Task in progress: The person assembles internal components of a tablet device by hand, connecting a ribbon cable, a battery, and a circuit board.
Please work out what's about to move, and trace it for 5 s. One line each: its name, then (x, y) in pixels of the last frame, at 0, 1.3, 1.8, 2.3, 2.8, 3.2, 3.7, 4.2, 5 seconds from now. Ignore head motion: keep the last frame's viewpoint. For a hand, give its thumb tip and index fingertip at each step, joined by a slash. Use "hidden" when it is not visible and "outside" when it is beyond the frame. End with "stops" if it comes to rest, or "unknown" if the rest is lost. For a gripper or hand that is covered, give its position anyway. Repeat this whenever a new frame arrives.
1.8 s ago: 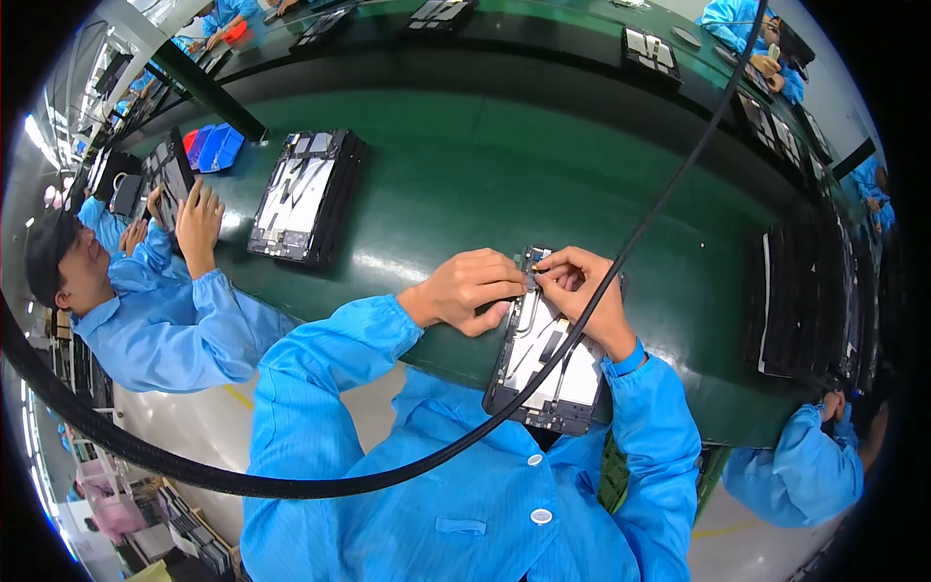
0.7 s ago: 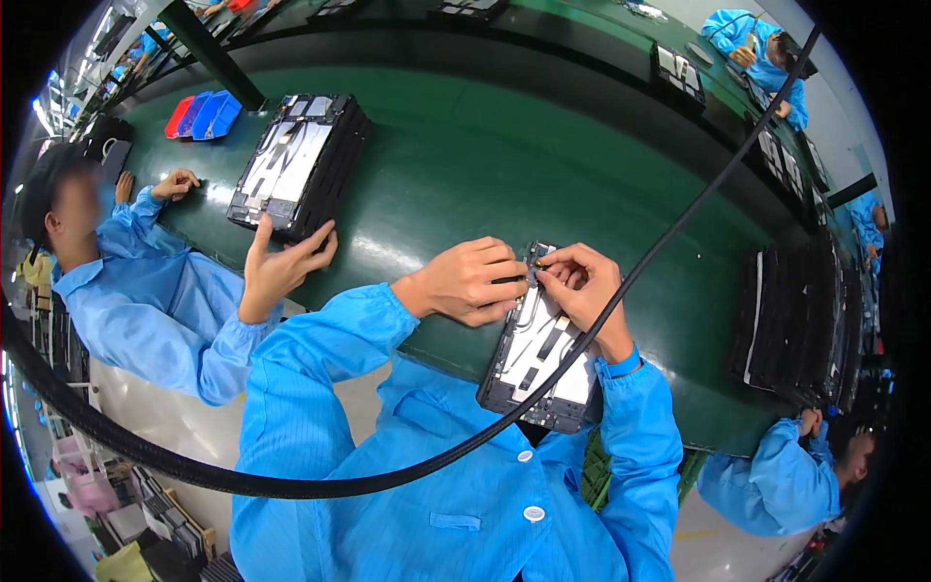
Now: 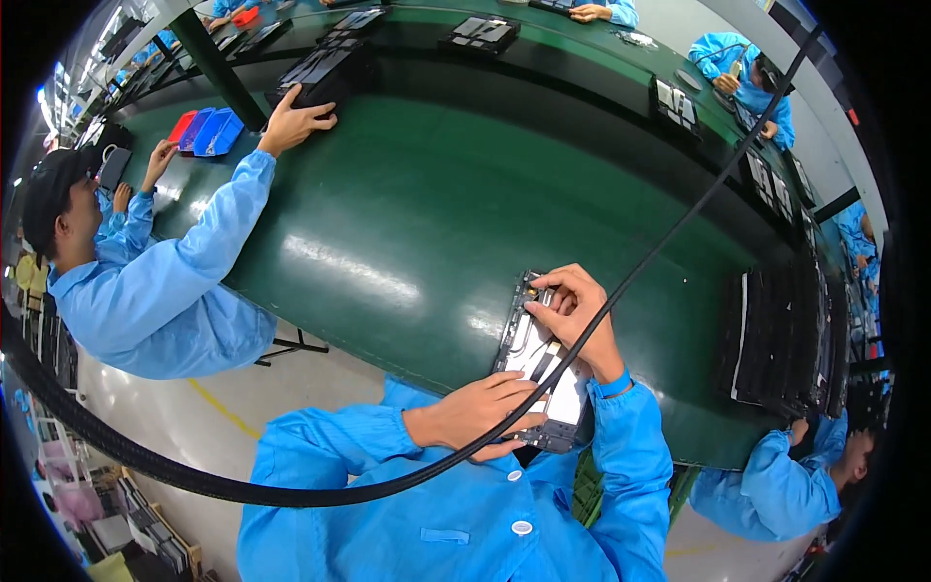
open tablet with exposed internals: (548, 361) (546, 359) (551, 361) (581, 169) (267, 189) stops
open tablet with exposed internals: hidden hidden hidden hidden (834, 319) (825, 328) (562, 355) (553, 362) (549, 365)
left hand: (517, 445)/(546, 417) (507, 334)/(517, 310) (522, 447)/(553, 409) (517, 211)/(535, 184) (489, 182)/(510, 152) (516, 234)/(542, 212) (536, 278)/(555, 257) (521, 310)/(559, 267) (511, 316)/(555, 279)
right hand: (531, 303)/(536, 283) (526, 305)/(529, 288) (530, 300)/(538, 266) (766, 372)/(786, 357) (817, 373)/(838, 362) (794, 408)/(811, 386) (489, 411)/(505, 392) (568, 299)/(576, 280) (558, 313)/(570, 306)

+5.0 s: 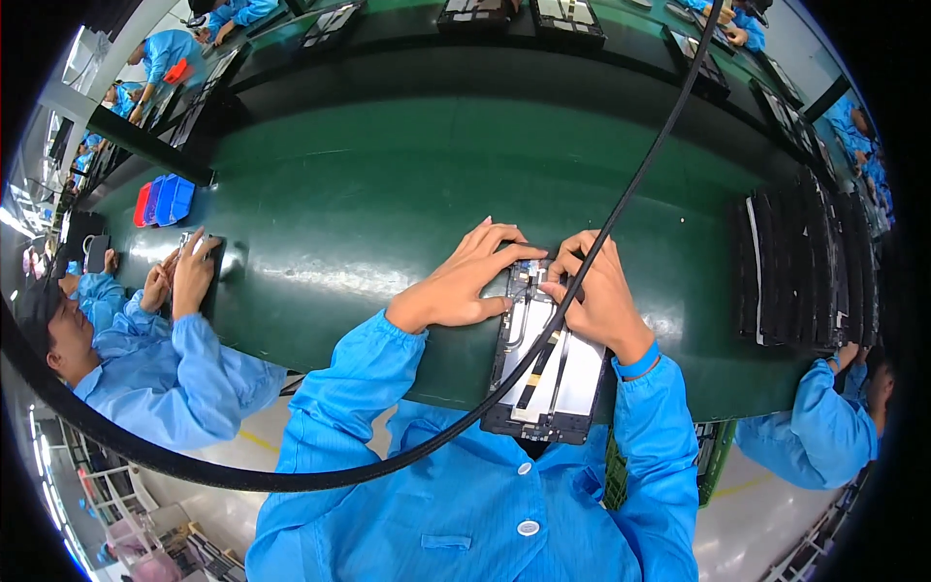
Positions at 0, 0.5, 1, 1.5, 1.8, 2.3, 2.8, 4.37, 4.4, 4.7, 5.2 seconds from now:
left hand: (498, 305)/(536, 254) (509, 306)/(536, 253) (505, 321)/(512, 305) (509, 322)/(514, 293) (497, 317)/(512, 298) (538, 346)/(553, 325) (568, 365)/(574, 352) (563, 349)/(580, 334) stops
right hand: (548, 291)/(559, 280) (555, 303)/(565, 297) (558, 314)/(564, 308) (560, 310)/(569, 305) (580, 313)/(589, 306) (602, 314)/(613, 312) (606, 317)/(617, 313) (584, 291)/(593, 276) (585, 291)/(593, 273) (596, 312)/(601, 262) (597, 315)/(604, 269)

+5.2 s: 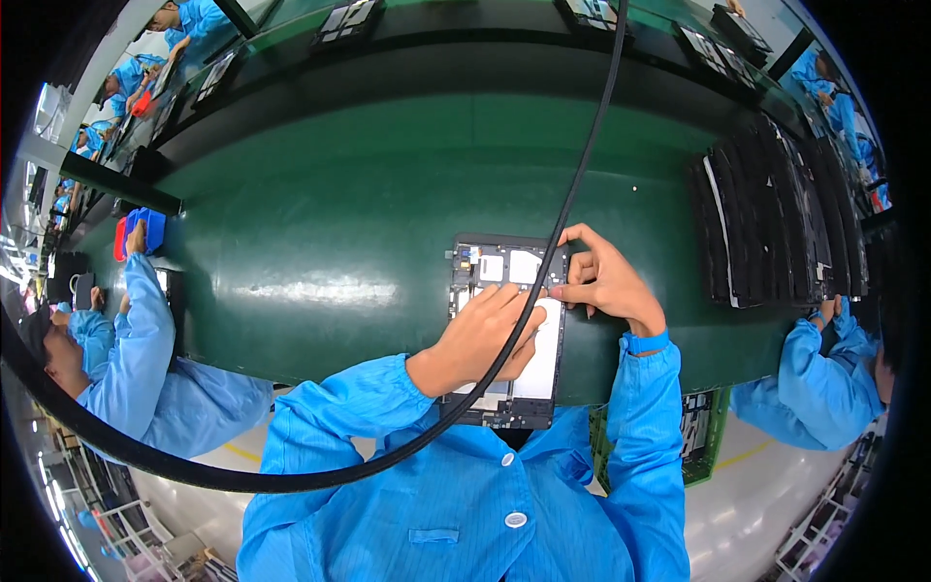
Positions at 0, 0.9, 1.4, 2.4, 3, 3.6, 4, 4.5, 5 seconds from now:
open tablet with exposed internals: (506, 330) (497, 338) (491, 342) (499, 338) stops
left hand: (526, 335)/(534, 321) (446, 361)/(452, 332) (442, 390)/(451, 368) (444, 353)/(452, 334) (442, 347)/(454, 332) (440, 346)/(454, 325) (444, 329)/(454, 316) (441, 324)/(454, 313) (440, 298)/(454, 288)
right hand: (552, 297)/(555, 249) (554, 266)/(559, 241) (485, 346)/(484, 338) (491, 314)/(478, 307) (488, 316)/(472, 306) (469, 285)/(467, 272) (468, 282)/(468, 269) (466, 277)/(462, 259) (465, 273)/(461, 253)

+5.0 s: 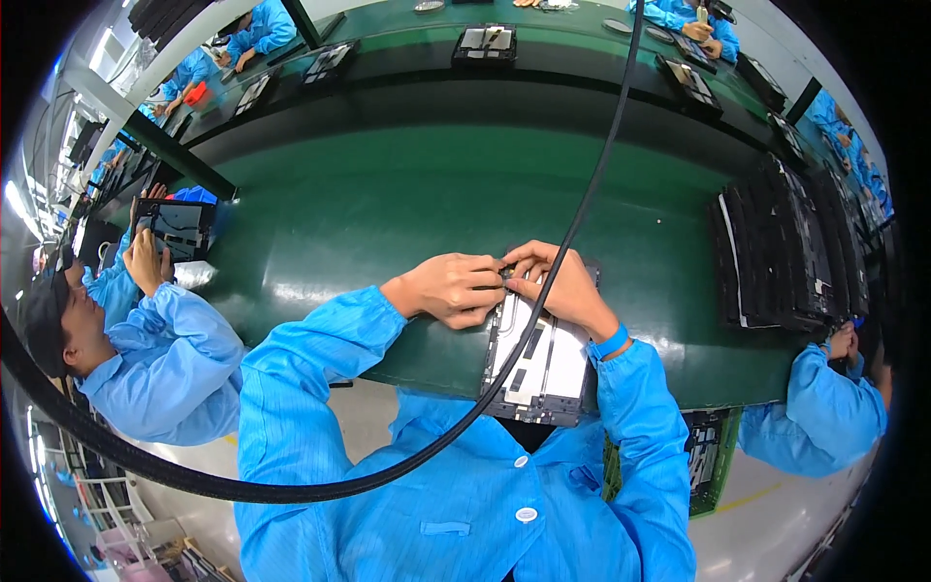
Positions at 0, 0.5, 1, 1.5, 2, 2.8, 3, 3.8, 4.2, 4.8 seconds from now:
open tablet with exposed internals: (541, 340) (542, 325) (539, 319) (517, 319) (509, 321) (526, 228) (512, 144) (426, 119) stops
open tablet with exposed internals: hidden hidden hidden hidden hidden hidden (804, 239) (808, 207) (613, 291) (543, 345)
left hand: (484, 304)/(498, 295) (482, 318)/(500, 304) (491, 309)/(501, 298) (491, 315)/(504, 295) (499, 312)/(507, 296) (524, 327)/(551, 309) (523, 200)/(543, 181) (514, 229)/(527, 213) (491, 247)/(497, 212) (504, 304)/(531, 248)
right hand: (510, 283)/(507, 265) (510, 283)/(507, 266) (513, 287)/(509, 267) (523, 292)/(511, 264) (525, 289)/(514, 249) (782, 324)/(810, 292) (786, 304)/(813, 274) (825, 283)/(833, 237) (626, 373)/(600, 326) (552, 285)/(551, 262)

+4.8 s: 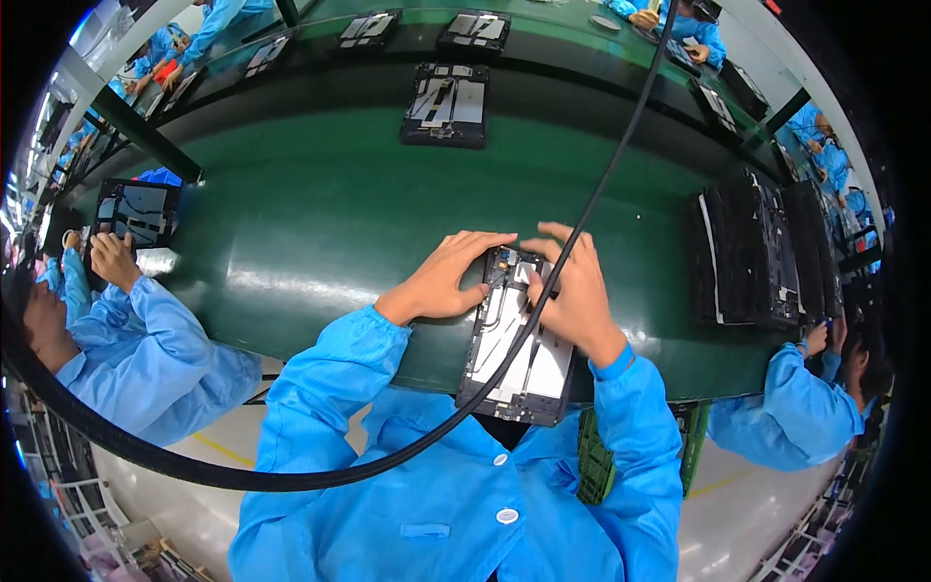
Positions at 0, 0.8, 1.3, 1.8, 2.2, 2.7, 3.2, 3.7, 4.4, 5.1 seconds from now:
left hand: (482, 294)/(511, 237) (481, 301)/(520, 242) (483, 302)/(521, 242) (484, 301)/(529, 245) (487, 299)/(528, 238) (486, 293)/(503, 247) (483, 315)/(492, 292) (492, 314)/(497, 290) (479, 309)/(490, 292) (495, 312)/(508, 300)
right hand: (533, 276)/(532, 253) (527, 263)/(535, 260) (528, 263)/(535, 260) (535, 279)/(542, 276) (539, 298)/(545, 293) (540, 302)/(545, 296) (541, 299)/(547, 293) (540, 312)/(543, 307) (539, 315)/(541, 309) (551, 305)/(558, 300)

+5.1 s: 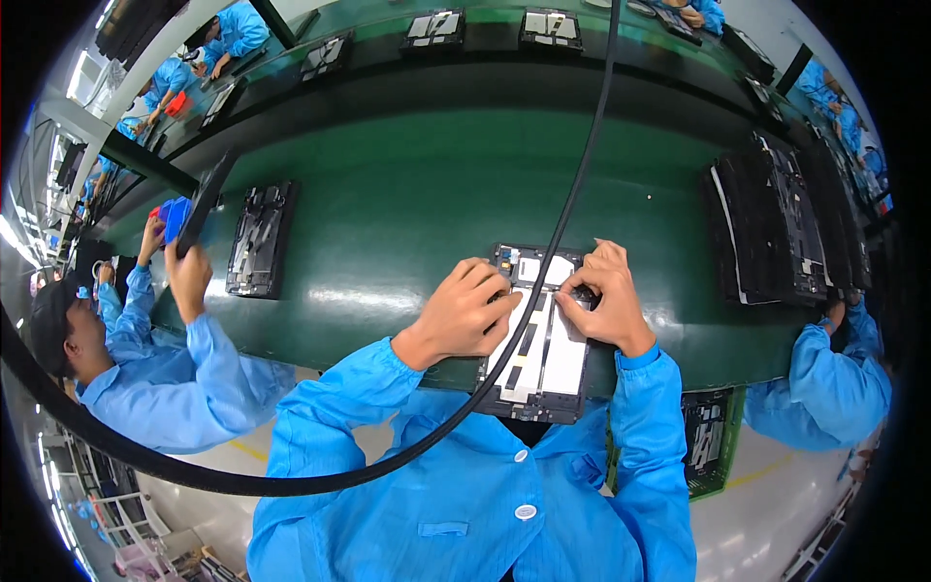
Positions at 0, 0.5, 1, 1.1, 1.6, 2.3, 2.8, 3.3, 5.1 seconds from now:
left hand: (503, 311)/(515, 297) (540, 353)/(555, 334) (562, 349)/(555, 334) (560, 348)/(555, 333) (562, 347)/(559, 331) (557, 342)/(560, 328) (557, 341)/(552, 328) (563, 337)/(557, 325) (476, 361)/(485, 353)
right hand: (562, 298)/(569, 292) (585, 304)/(596, 303) (590, 307)/(603, 307) (590, 307)/(603, 307) (584, 293)/(591, 291) (569, 279)/(573, 275) (579, 290)/(577, 244) (583, 304)/(572, 254) (518, 342)/(517, 329)

